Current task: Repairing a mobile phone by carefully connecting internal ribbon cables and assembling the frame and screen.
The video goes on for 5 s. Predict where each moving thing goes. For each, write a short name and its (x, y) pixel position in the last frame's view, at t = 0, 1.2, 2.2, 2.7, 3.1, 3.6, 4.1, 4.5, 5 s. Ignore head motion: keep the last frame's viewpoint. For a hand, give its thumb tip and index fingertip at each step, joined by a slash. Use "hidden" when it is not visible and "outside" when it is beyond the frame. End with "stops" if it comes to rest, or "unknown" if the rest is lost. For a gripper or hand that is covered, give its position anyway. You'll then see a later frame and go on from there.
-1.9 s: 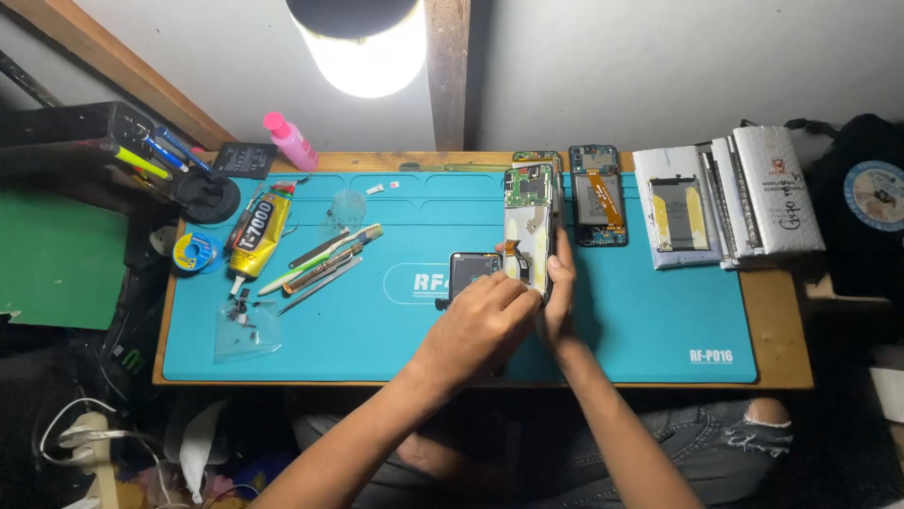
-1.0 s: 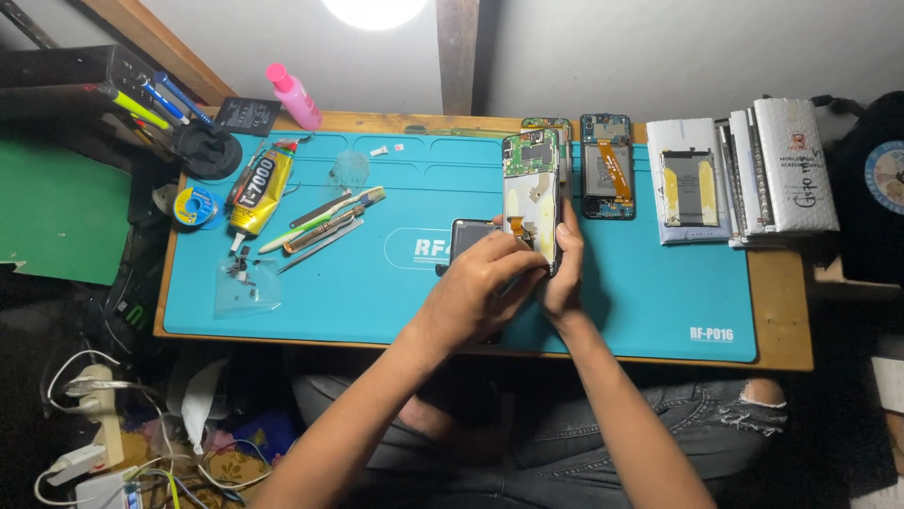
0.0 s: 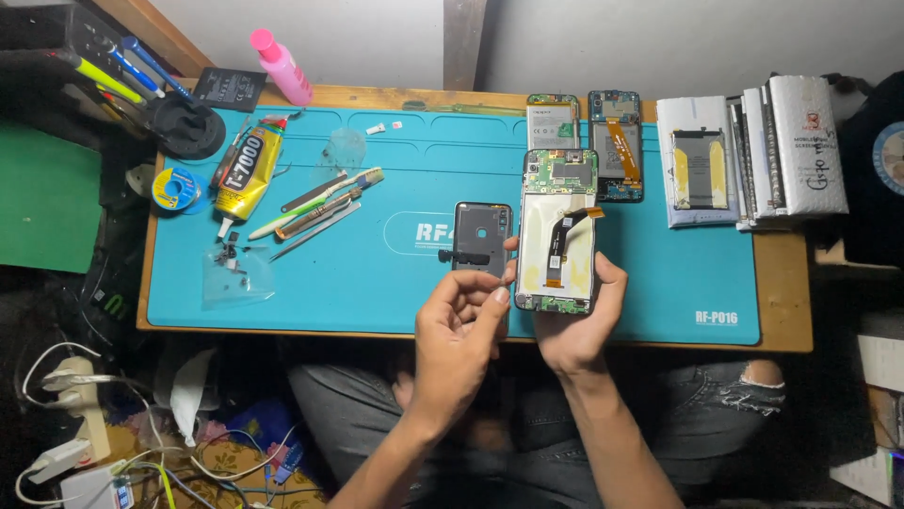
phone frame with green circuit board: (558, 230) (567, 227) (550, 173) (542, 174) (542, 176) (542, 174) (535, 175) (539, 172) (544, 172)
left hand: (503, 294)/(498, 287) (537, 307)/(532, 300) (522, 248)/(518, 242) (521, 252)/(517, 244) (521, 253)/(516, 247) (518, 251)/(514, 244) (516, 249)/(514, 249) (521, 247)/(519, 250) (422, 221)/(427, 226)
right hand: (600, 252)/(540, 218) (594, 272)/(579, 201) (568, 208)/(565, 147) (561, 210)/(552, 151) (560, 207)/(551, 149) (561, 207)/(552, 150) (557, 208)/(546, 147) (560, 204)/(551, 146) (575, 196)/(556, 152)

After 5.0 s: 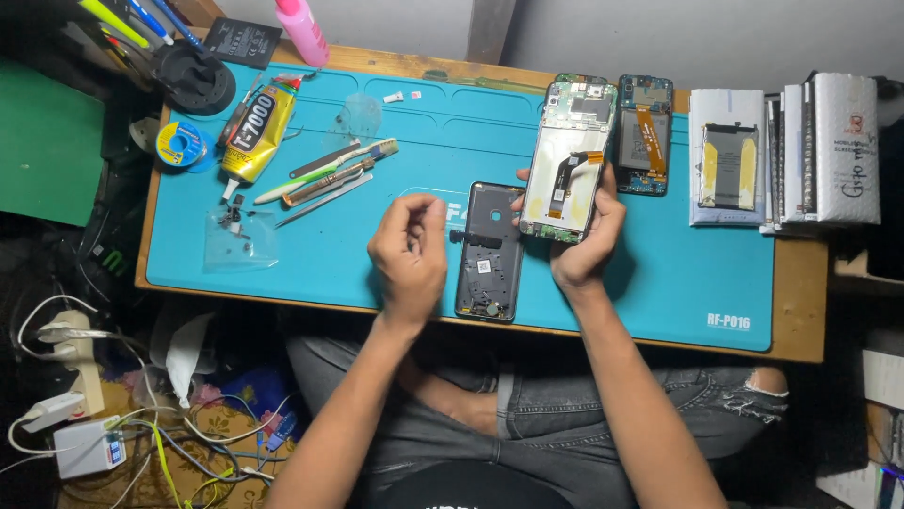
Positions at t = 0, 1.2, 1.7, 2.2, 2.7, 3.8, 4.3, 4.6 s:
phone frame with green circuit board: (568, 158) (594, 197) (614, 226) (609, 225) (644, 234) (599, 278) (595, 279) (589, 279)
cracked phone screen: hidden hidden (612, 226) (607, 225) (642, 234) (598, 278) (593, 279) (585, 279)
left hand: (437, 202)/(442, 207) (439, 209)/(446, 220) (438, 212)/(443, 222) (451, 218)/(450, 227) (521, 314)/(542, 285) (576, 251)/(594, 205) (577, 244)/(591, 205) (566, 230)/(574, 208)
right hand: (599, 187)/(583, 138) (620, 196)/(611, 154) (676, 200)/(558, 185) (665, 202)/(560, 174) (707, 228)/(618, 165) (644, 277)/(611, 232) (636, 280)/(614, 243) (624, 272)/(606, 243)

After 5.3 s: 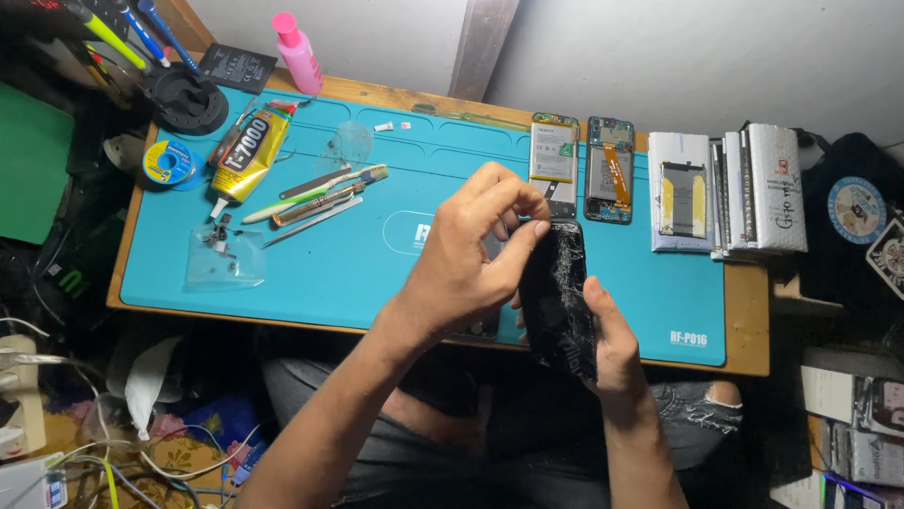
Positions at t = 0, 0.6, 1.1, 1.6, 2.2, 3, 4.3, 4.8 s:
phone frame with green circuit board: (559, 298) (562, 293) (565, 270) (554, 245) (520, 234) (577, 267) (599, 283) (599, 283)
cracked phone screen: (557, 298) (561, 293) (563, 270) (551, 245) (514, 235) hidden hidden hidden
black phone back cover: (482, 320) (482, 320) (482, 320) (482, 320) (482, 320) (477, 285) (610, 310) (809, 454)
left hand: (536, 229)/(541, 228) (545, 223)/(543, 222) (540, 202)/(540, 194) (520, 182)/(522, 171) (462, 184)/(466, 162) (461, 276)/(460, 276) (495, 268)/(485, 265) (641, 370)/(630, 368)
right hand: (594, 281)/(537, 272) (597, 272)/(545, 273) (586, 240)/(543, 253) (570, 209)/(531, 233) (522, 195)/(496, 225) (556, 273)/(580, 246) outside outside

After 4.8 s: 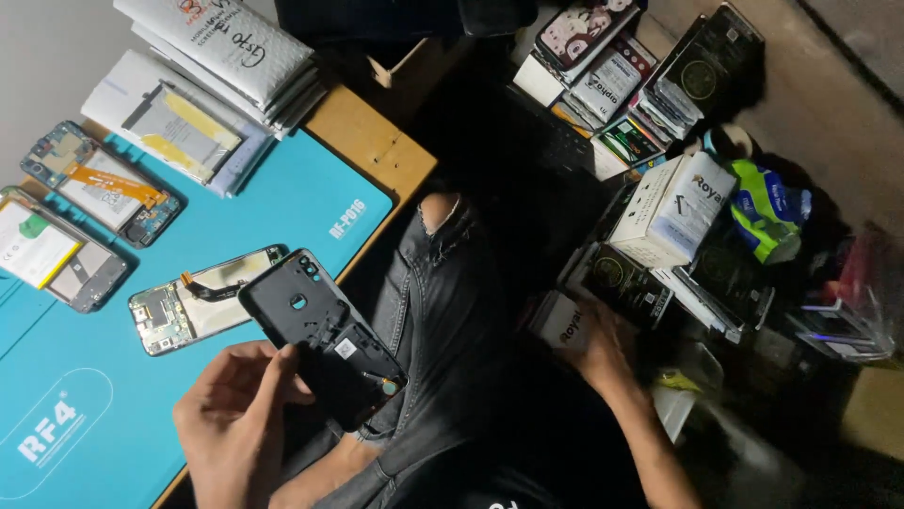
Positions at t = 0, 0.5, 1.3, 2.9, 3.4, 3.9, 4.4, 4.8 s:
phone frame with green circuit board: (208, 300) (208, 300) (208, 300) (208, 300) (208, 300) (208, 300) (208, 300) (208, 320)
black phone back cover: (322, 339) (255, 375) (179, 455) hidden hidden hidden hidden hidden
white Royal bubble-wrap sleeve: (562, 324) (413, 371) (252, 468) (788, 11) (745, 37) (715, 21) hidden hidden
left hand: (285, 354)/(284, 358) (227, 404)/(223, 415) (203, 485)/(199, 503) unknown
right hand: (560, 350)/(576, 302) (420, 396)/(410, 327) (290, 476)/(250, 400) (745, 79)/(738, 56) (679, 110)/(688, 71) (352, 222)/(345, 173) (226, 376)/(130, 313) (179, 384)/(121, 340)

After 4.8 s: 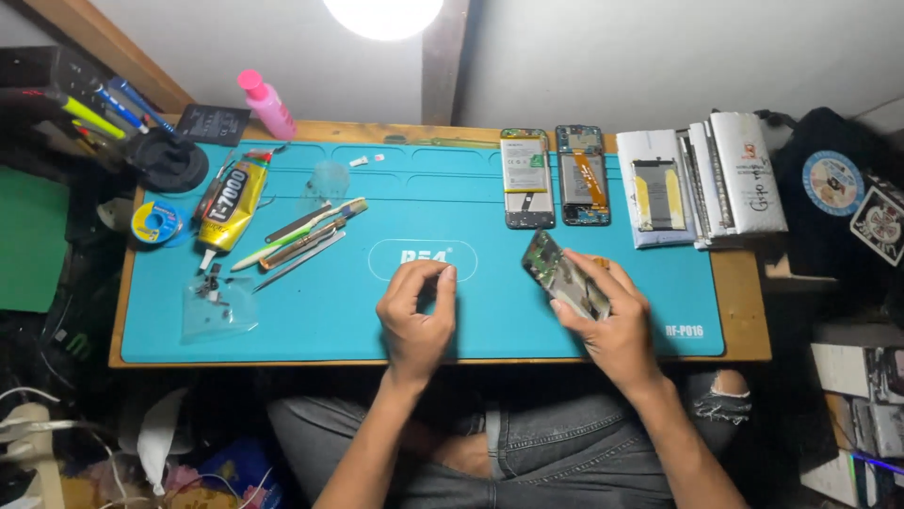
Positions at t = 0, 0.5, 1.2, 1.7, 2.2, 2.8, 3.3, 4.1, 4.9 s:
phone frame with green circuit board: (568, 281) (542, 323) (531, 324) (533, 320) (522, 290) (522, 281) (527, 281) (523, 279) (518, 283)
cracked phone screen: hidden (533, 324) (520, 324) (521, 320) (508, 291) (505, 282) (510, 283) (505, 281) (495, 284)
left hand: (449, 267)/(452, 271) (485, 268)/(488, 258) (482, 259)/(485, 254) (484, 258)/(485, 254) (471, 235)/(470, 227) (459, 233)/(456, 230) (454, 231)/(454, 233) (454, 234)/(453, 237) (473, 221)/(448, 236)
right hand: (549, 303)/(565, 252) (572, 288)/(526, 281) (559, 292)/(511, 292) (548, 297)/(511, 290) (520, 250)/(481, 273) (494, 238)/(474, 251) (500, 238)/(489, 245) (497, 243)/(473, 254) (478, 238)/(466, 263)

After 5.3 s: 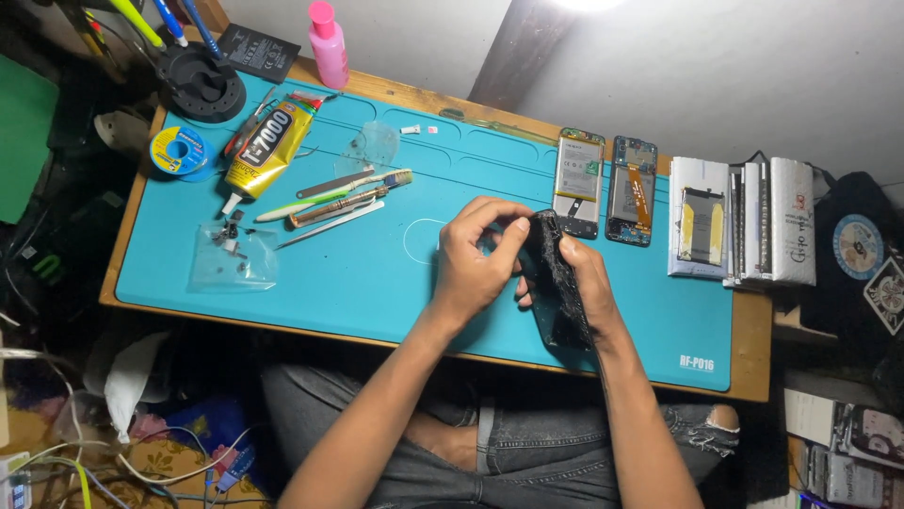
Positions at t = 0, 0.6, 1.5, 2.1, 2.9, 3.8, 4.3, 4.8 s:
phone frame with green circuit board: (559, 283) (560, 286) (569, 282) (585, 277) (586, 273) (593, 283) (583, 289) (678, 282)
cracked phone screen: (555, 283) (554, 286) (552, 285) (575, 284) (575, 263) (560, 266) (537, 275) (510, 279)
left hand: (526, 224)/(530, 219) (533, 230)/(532, 221) (539, 219)/(525, 219) (570, 321)/(561, 283) (546, 305)/(559, 288) (548, 334)/(537, 278) (527, 314)/(522, 306) (506, 317)/(498, 313)
right hand: (558, 236)/(527, 258) (561, 240)/(529, 260) (568, 239)/(535, 237) (592, 238)/(599, 215) (589, 248)/(623, 217) (624, 250)/(615, 218) (604, 264)/(607, 229) (691, 275)/(765, 253)

